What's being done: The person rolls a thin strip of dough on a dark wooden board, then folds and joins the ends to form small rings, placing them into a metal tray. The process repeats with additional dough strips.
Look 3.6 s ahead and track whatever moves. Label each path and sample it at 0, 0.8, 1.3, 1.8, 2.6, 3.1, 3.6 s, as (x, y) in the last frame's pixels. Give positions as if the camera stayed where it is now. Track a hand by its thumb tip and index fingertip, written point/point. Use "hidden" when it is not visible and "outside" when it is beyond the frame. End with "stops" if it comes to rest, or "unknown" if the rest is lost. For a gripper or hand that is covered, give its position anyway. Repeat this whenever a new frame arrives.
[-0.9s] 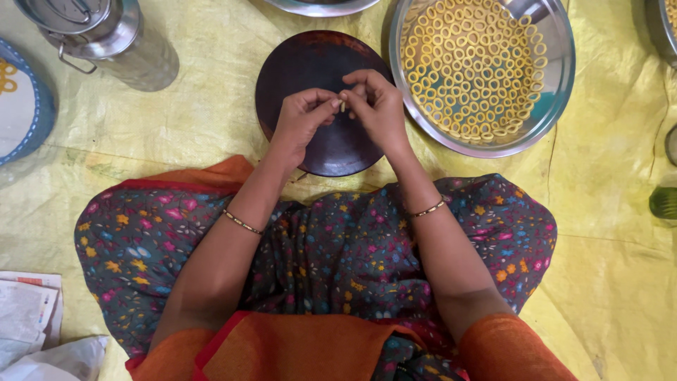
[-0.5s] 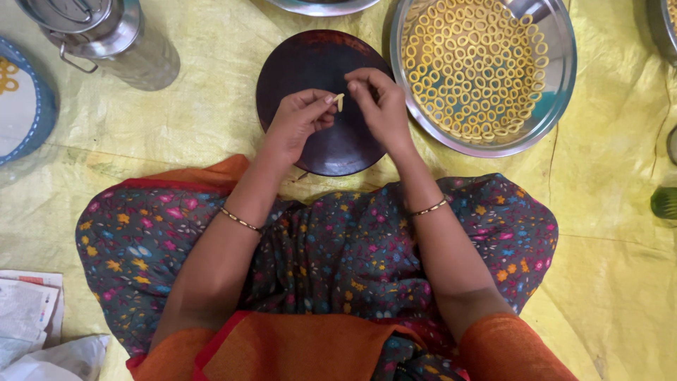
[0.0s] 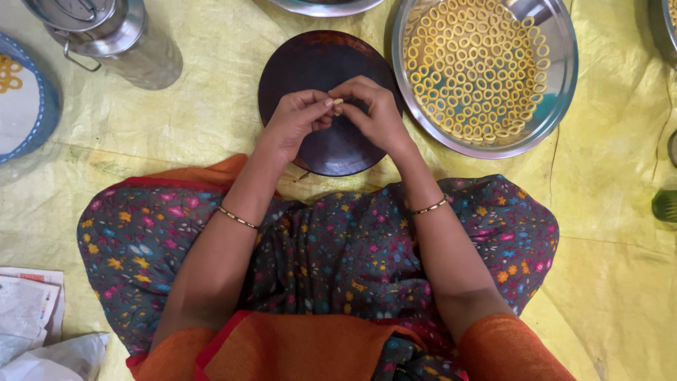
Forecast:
small yellow dough ring: (337, 105) (347, 104) (336, 108) (339, 111) (319, 105) (314, 111) (319, 125)
left hand: (328, 101)/(331, 105) (325, 113)/(321, 98) (333, 105)/(331, 103) (331, 104)/(336, 111) (314, 102)/(320, 106) (307, 110)/(311, 111) (310, 120)/(320, 123)
right hand: (338, 107)/(335, 95) (349, 99)/(350, 85) (343, 111)/(340, 85) (341, 105)/(339, 87) (350, 111)/(347, 99) (343, 160)/(340, 153) (331, 218)/(323, 204)

